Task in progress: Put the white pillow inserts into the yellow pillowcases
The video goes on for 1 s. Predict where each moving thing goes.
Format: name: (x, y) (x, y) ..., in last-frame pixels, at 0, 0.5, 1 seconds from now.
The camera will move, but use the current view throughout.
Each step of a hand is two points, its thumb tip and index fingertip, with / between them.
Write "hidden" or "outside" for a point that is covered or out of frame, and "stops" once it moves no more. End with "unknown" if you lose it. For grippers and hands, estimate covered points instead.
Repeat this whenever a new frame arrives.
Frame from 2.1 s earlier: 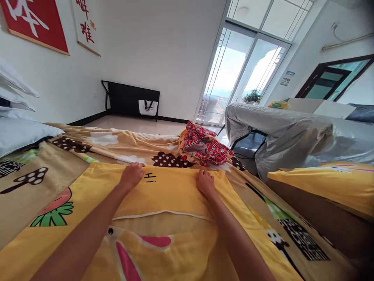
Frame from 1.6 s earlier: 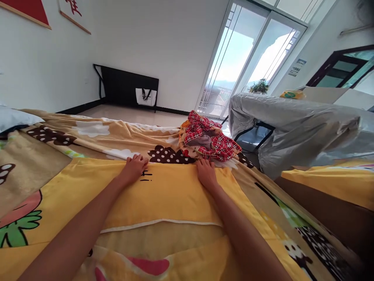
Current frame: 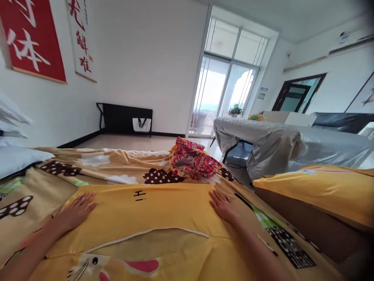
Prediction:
right hand: (209, 199)/(209, 191) (155, 200)/(150, 195) (200, 192)/(199, 184)

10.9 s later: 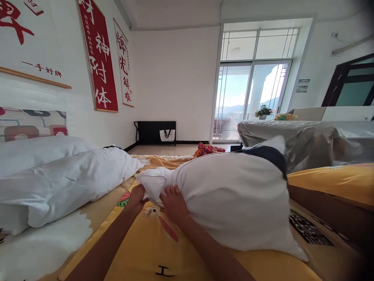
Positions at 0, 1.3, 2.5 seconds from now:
white pillow insert: (231, 199) (214, 191) (266, 182)
right hand: (160, 209)/(159, 195) (189, 180)/(189, 155) (235, 151)/(229, 148)

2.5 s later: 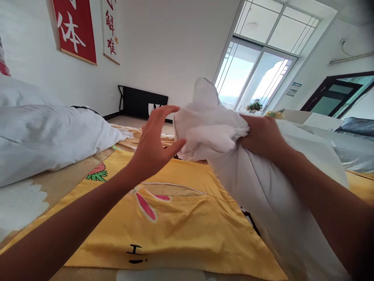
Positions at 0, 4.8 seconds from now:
yellow rabbit-print pillowcase: (161, 215) (114, 202)
white pillow insert: (269, 176) (202, 190)
left hand: (180, 140)/(179, 120) (140, 190)/(140, 194)
right hand: (242, 136)/(236, 132) (147, 204)/(146, 199)

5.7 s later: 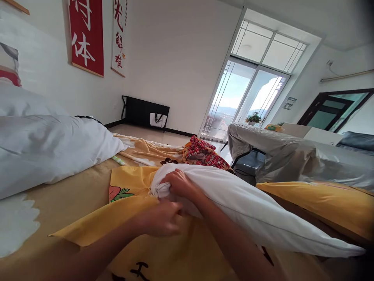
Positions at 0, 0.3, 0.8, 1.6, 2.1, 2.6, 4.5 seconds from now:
yellow rabbit-print pillowcase: (137, 226) (135, 229) (129, 240) (127, 225) (126, 228) (133, 209) (151, 199)
white pillow insert: (240, 205) (232, 214) (225, 219) (217, 221) (218, 225) (219, 226) (246, 221)
left hand: (178, 230)/(182, 222) (165, 235)/(159, 237) (160, 213)/(156, 219) (152, 181)/(155, 182) (157, 166)/(158, 166) (177, 182)/(176, 184) (125, 178)/(126, 174)
right hand: (170, 187)/(160, 185) (180, 217)/(172, 220) (171, 249)/(169, 247) (172, 196)/(169, 182) (165, 203)/(156, 198) (168, 184)/(166, 176) (192, 197)/(181, 181)

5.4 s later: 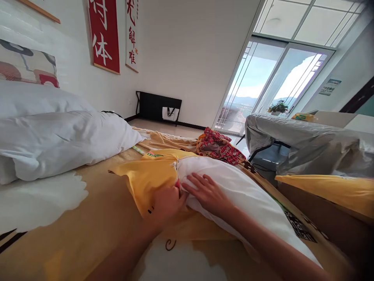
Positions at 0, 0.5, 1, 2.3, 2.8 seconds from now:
yellow rabbit-print pillowcase: (155, 180) (160, 183) (162, 190) (165, 201) (162, 198)
left hand: (187, 190)/(179, 200) (195, 199)/(190, 212) (156, 214)/(151, 228) (140, 199)/(137, 190) (135, 183)/(135, 177)
right hand: (196, 190)/(183, 185) (181, 184)/(186, 189) (182, 209)/(183, 203) (143, 188)/(135, 187) (139, 173)/(134, 172)

